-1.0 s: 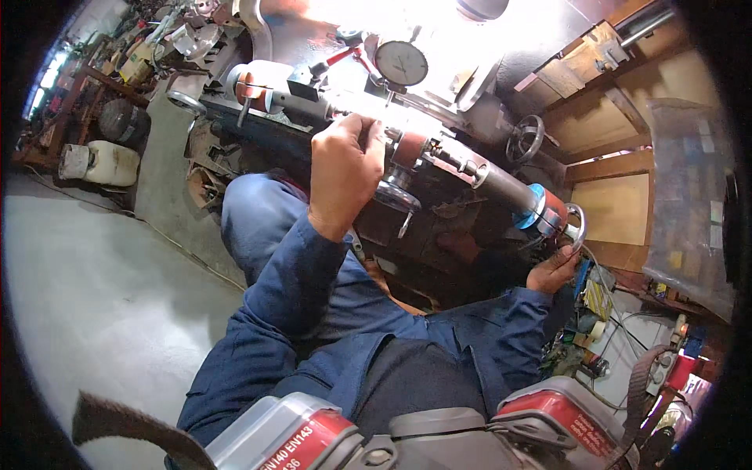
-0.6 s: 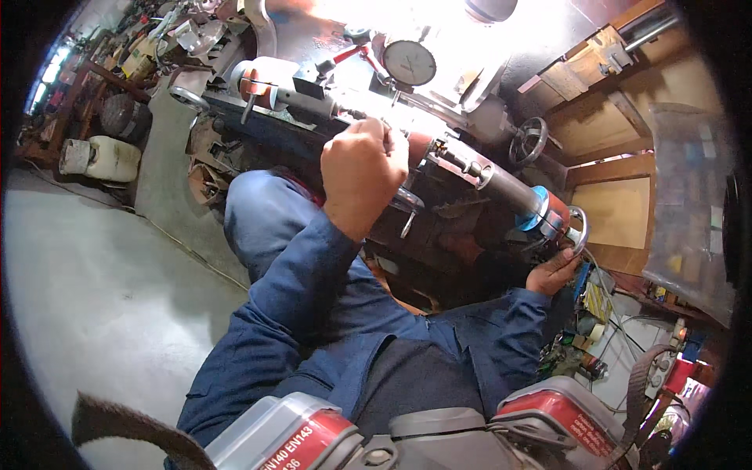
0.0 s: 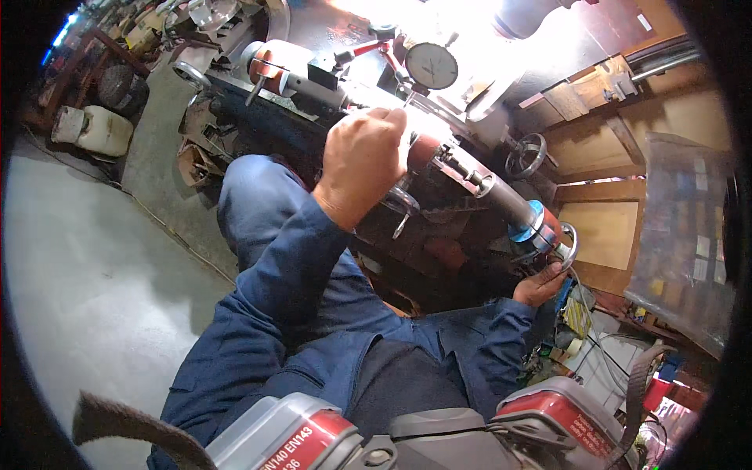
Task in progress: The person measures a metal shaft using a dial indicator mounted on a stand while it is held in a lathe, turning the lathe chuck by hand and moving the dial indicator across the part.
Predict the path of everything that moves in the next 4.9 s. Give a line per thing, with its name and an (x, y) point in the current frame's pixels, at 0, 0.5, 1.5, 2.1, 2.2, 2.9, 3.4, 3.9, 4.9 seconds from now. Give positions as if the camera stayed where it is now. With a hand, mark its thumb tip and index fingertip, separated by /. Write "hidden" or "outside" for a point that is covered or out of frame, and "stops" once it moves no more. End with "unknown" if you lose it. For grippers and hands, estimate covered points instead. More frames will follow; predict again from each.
thin metal rod: (382, 110) (377, 109) (290, 66) (280, 67) (284, 66) (288, 69) (286, 69) (286, 69) (310, 56)
left hand: (399, 131)/(393, 129) (391, 134)/(395, 129) (317, 64)/(314, 57) (305, 67)/(304, 59) (308, 69)/(304, 53) (329, 72)/(326, 72) (326, 71)/(321, 71) (328, 70)/(326, 72) (341, 66)/(338, 43)
right hand: (559, 264)/(562, 253) (560, 263)/(566, 251) (547, 271)/(552, 264) (574, 274)/(571, 266) (571, 275)/(568, 269) (584, 241)/(575, 236) (558, 248)/(553, 243) (571, 275)/(569, 265) (578, 239)/(572, 236)

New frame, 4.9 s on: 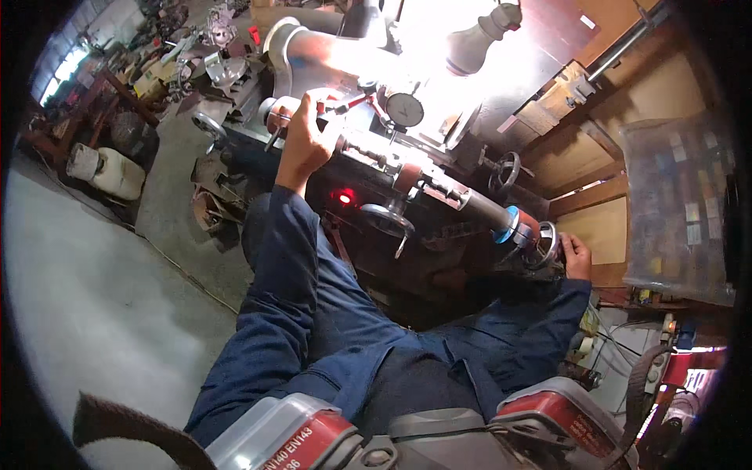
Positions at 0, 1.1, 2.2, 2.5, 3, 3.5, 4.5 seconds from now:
thin metal rod: (313, 110) (292, 113) (301, 124) (299, 122) (300, 122) (299, 123) hidden
left hand: (337, 117)/(333, 98) (305, 108)/(303, 108) (337, 132)/(324, 137) (302, 125)/(314, 127) (306, 126)/(311, 115) (306, 125)/(310, 114) (322, 124)/(324, 115)
right hand: (563, 237)/(558, 236) (564, 247)/(558, 244) (559, 266)/(555, 261) (563, 266)/(560, 261) (566, 234)/(558, 231) (544, 248)/(539, 248) (575, 244)/(587, 249)

